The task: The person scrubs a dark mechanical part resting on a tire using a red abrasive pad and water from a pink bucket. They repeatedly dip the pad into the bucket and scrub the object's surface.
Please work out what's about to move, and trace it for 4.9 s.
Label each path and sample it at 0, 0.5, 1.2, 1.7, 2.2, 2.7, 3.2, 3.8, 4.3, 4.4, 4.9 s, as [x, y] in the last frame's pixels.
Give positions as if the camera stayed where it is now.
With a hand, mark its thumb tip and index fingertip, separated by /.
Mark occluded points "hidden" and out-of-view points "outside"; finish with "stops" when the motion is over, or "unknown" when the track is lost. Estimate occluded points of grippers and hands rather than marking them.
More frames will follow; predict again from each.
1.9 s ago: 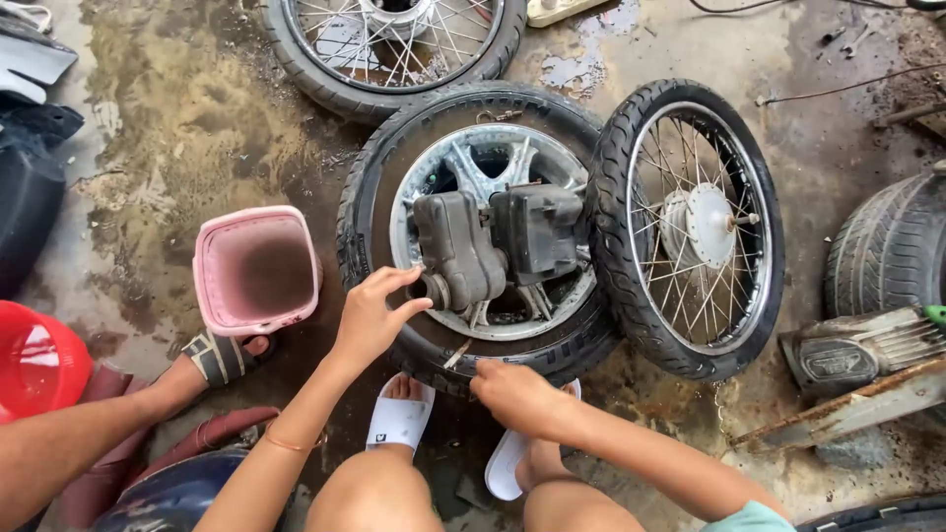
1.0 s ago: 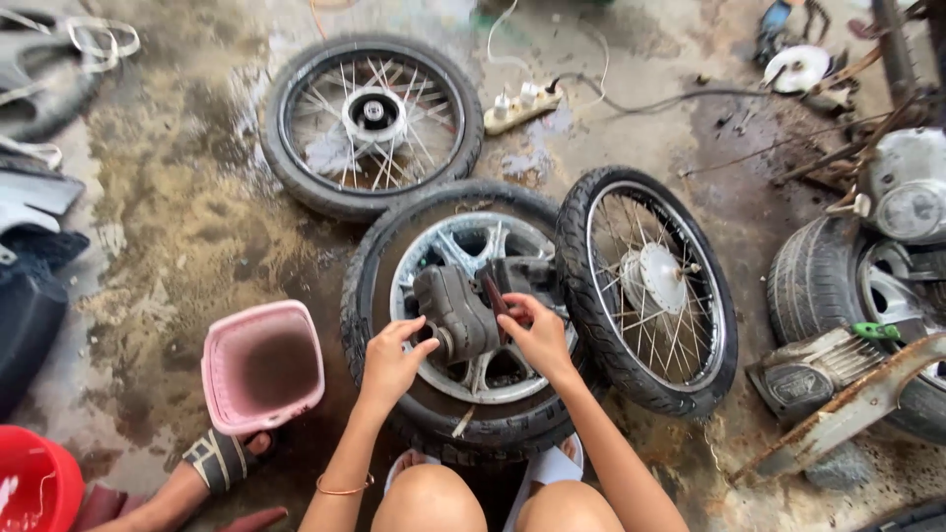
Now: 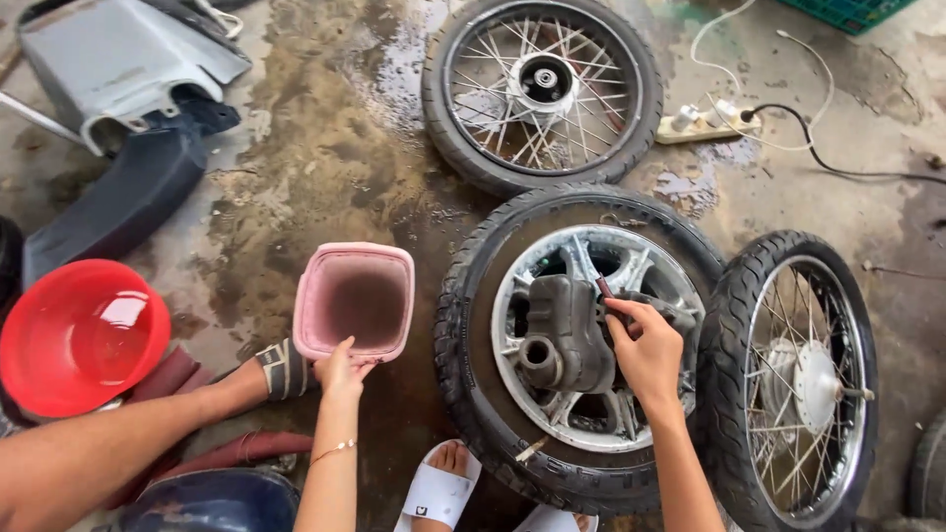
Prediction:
pink plastic bucket: [355, 301] [337, 296] [357, 306] [411, 272] [541, 232] [594, 250] [611, 254] [600, 259] stops
dark plastic air box part: [599, 337] [599, 337] [613, 287] [599, 371] [607, 390] [616, 384] [614, 377] [596, 393] [588, 392] [589, 389] [596, 387]
red abrasive pad: [605, 290] [605, 266] hidden hidden hidden hidden hidden hidden hidden hidden hidden
left hand: [352, 335]/[335, 351] [341, 344]/[325, 338] [331, 364]/[334, 367] [372, 327]/[379, 333] [488, 277]/[495, 280] [540, 287]/[536, 275] [554, 293]/[529, 267] [541, 445]/[547, 415] [537, 443]/[541, 421] stops
right hand: [609, 321]/[604, 302] [548, 361]/[579, 291] [525, 298]/[553, 263] [565, 447]/[548, 422] [586, 466]/[560, 441] [583, 457]/[563, 434] [553, 490]/[551, 413] [648, 310]/[638, 297] [577, 262]/[571, 267] [568, 261]/[567, 265] [593, 242]/[579, 233]

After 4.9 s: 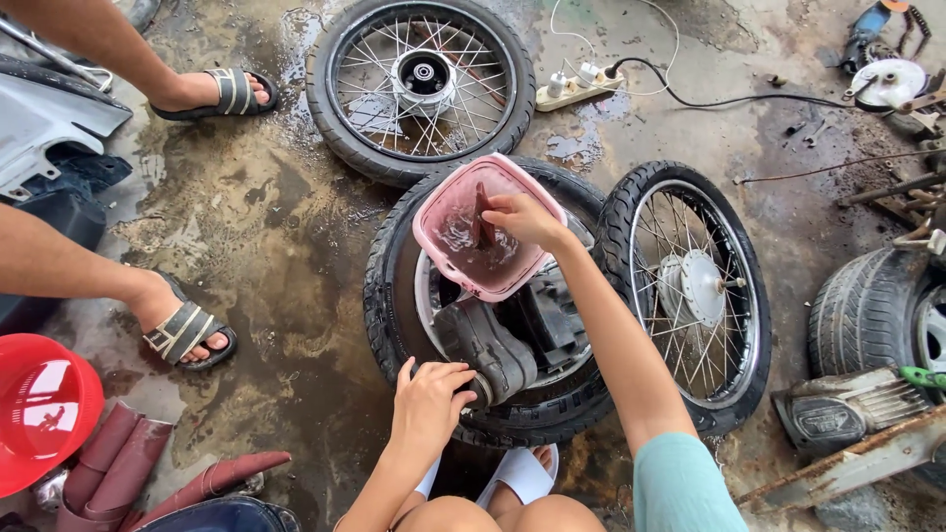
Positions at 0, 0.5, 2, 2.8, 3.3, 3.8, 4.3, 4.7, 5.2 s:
red abrasive pad: [483, 216] [491, 218] [500, 212] [500, 215] [519, 191] [523, 207] [492, 230] [517, 210] [582, 239]
left hand: [471, 393]/[473, 376] [471, 392]/[474, 373] [471, 394]/[474, 373] [472, 396]/[474, 375] [471, 394]/[474, 375] [474, 402]/[478, 370] [475, 402]/[479, 368] [480, 407]/[476, 371] [540, 391]/[522, 344]
right hand: [484, 214]/[474, 210] [493, 222]/[494, 203] [508, 199]/[499, 193] [508, 224]/[497, 190] [514, 199]/[518, 185] [521, 219]/[522, 215] [497, 223]/[488, 226] [525, 211]/[520, 200] [578, 236]/[588, 227]

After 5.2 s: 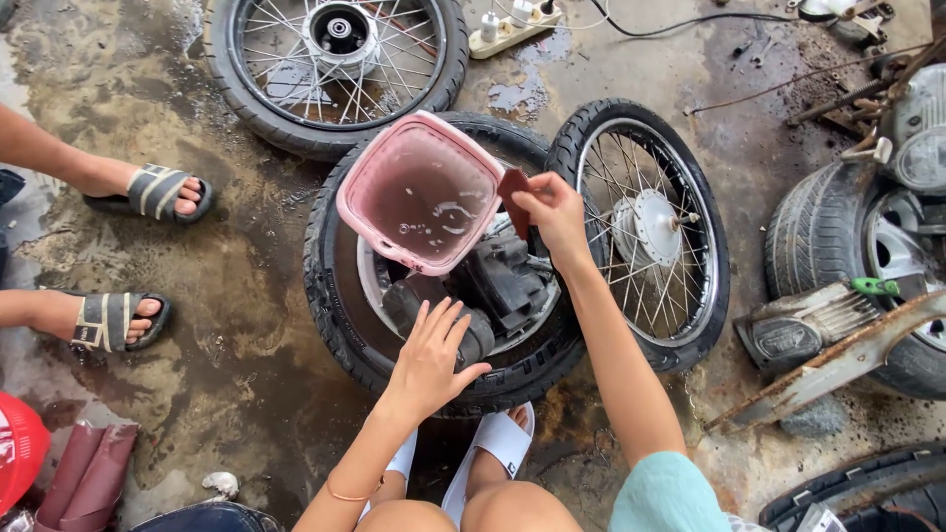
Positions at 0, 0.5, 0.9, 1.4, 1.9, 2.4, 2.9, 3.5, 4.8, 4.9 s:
dark plastic air box part: [469, 300] [473, 297] [474, 296] [472, 301] [479, 313] [483, 321] [477, 313] [475, 315] [464, 316] [461, 314]
red abrasive pad: [516, 199] [516, 278] [510, 276] [521, 271] [548, 278] [562, 283] [550, 280] [564, 279] [508, 296] [503, 294]
left hand: [491, 365]/[467, 319] [479, 351]/[460, 332] [477, 350]/[459, 333] [444, 363]/[403, 340] [432, 335]/[411, 339] [404, 318]/[408, 346] [400, 301]/[401, 330] [399, 299]/[398, 329] [424, 368]/[408, 353] [414, 360]/[400, 351]
right hand: [511, 196]/[520, 186] [527, 304]/[515, 278] [513, 304]/[506, 274] [535, 284]/[522, 266] [562, 291]/[550, 272] [577, 291]/[564, 271] [566, 286]/[554, 268] [580, 281]/[570, 262] [516, 315]/[510, 297] [511, 316]/[504, 297]

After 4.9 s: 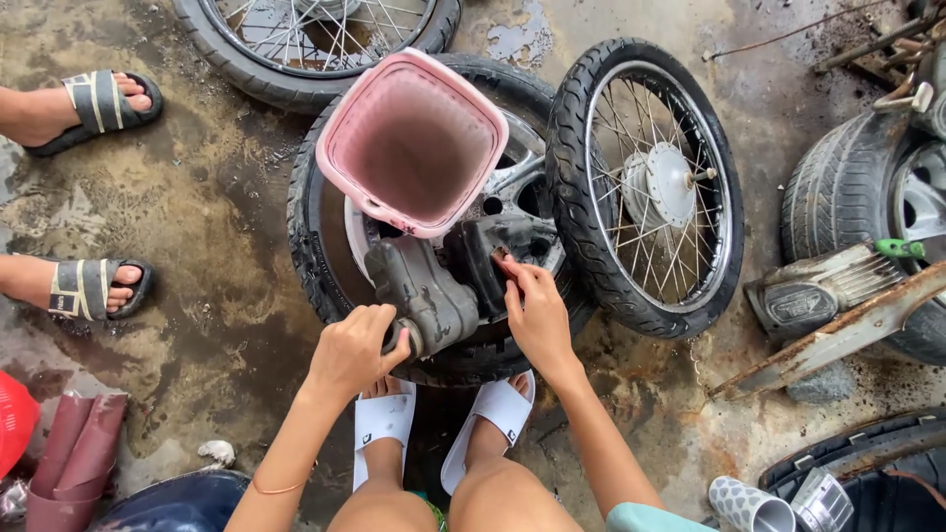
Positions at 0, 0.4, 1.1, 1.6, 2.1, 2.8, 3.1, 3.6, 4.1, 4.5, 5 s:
red abrasive pad: [501, 260] [408, 148] [412, 280] [425, 284] [430, 295] [428, 312] [421, 290] [427, 302] [421, 260] [420, 266] [421, 298]
left hand: [405, 331]/[390, 322] [400, 320]/[383, 317] [391, 291]/[385, 301] [389, 287]/[386, 300] [386, 281]/[385, 289] [376, 283]/[383, 290] [373, 287]/[384, 294] [369, 291]/[380, 289] [371, 288]/[383, 286] stops
right hand: [510, 284]/[503, 263] [418, 175]/[408, 162] [423, 302]/[399, 282] [402, 335]/[413, 283] [412, 336]/[419, 295] [418, 353]/[422, 313] [394, 335]/[411, 288] [414, 345]/[419, 305] [395, 307]/[410, 262] [390, 316]/[410, 265] [403, 352]/[414, 298]

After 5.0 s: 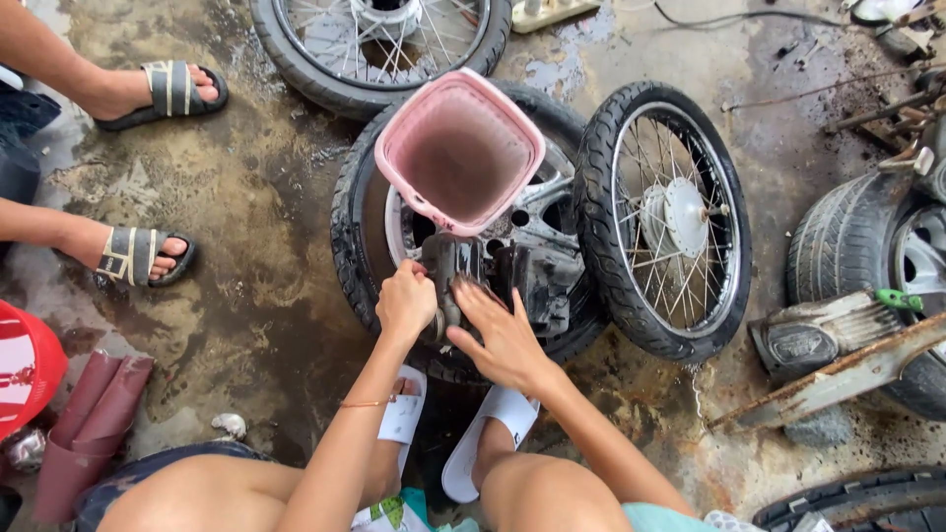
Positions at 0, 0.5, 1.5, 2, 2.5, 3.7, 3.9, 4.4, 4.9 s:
red abrasive pad: [464, 285] [471, 269] [473, 271] [477, 274] [472, 283] [467, 263] [466, 275] [470, 256] [463, 250]
left hand: [416, 274]/[424, 276] [418, 276]/[426, 277] [415, 277]/[421, 275] [411, 276]/[416, 273] [414, 275]/[419, 274] [422, 272]/[416, 265] [423, 262]/[420, 260] [450, 362]/[437, 304] [417, 347]/[435, 302]
right hand: [445, 331]/[456, 287] [445, 305]/[458, 268] [444, 311]/[460, 270] [445, 313]/[461, 272] [442, 320]/[458, 282] [440, 303]/[450, 264] [436, 321]/[449, 282] [450, 302]/[460, 266] [446, 290]/[453, 250]

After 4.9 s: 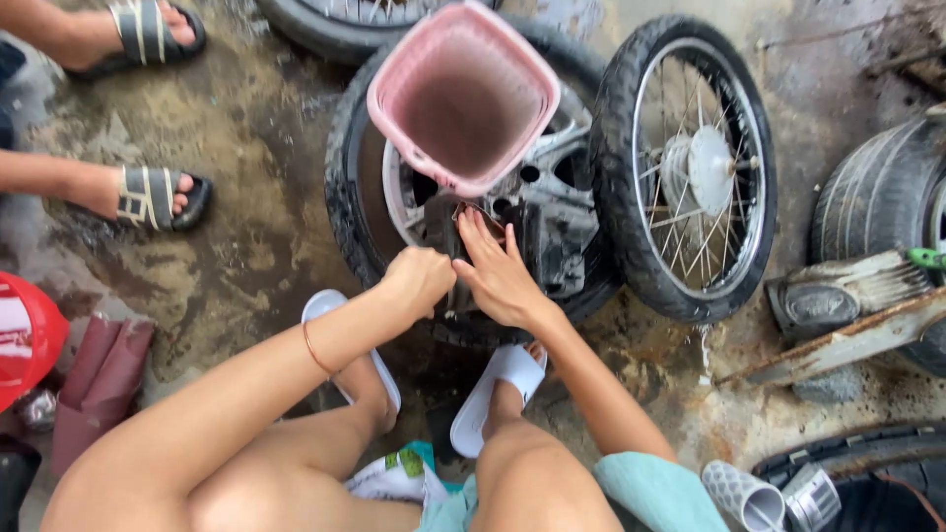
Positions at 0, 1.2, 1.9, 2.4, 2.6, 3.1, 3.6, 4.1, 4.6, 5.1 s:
red abrasive pad: [471, 216] [489, 257] [487, 250] [492, 253] [490, 221] [488, 224] [487, 222] [504, 222] [473, 77] [469, 73]
red abrasive pad: hidden hidden hidden hidden hidden hidden [447, 140] [447, 140] [447, 140] [461, 127]
left hand: [423, 315]/[442, 268] [426, 314]/[431, 279] [428, 315]/[432, 280] [436, 314]/[441, 283] [431, 312]/[435, 285] [431, 315]/[430, 289] [427, 311]/[432, 280] stops
right hand: [454, 261]/[460, 216] [467, 295]/[464, 257] [462, 285]/[461, 249] [463, 294]/[466, 250] [456, 252]/[465, 210] [457, 247]/[461, 210] [456, 244]/[459, 208] [509, 208]/[504, 202] [455, 151]/[455, 133] [458, 126]/[466, 117]

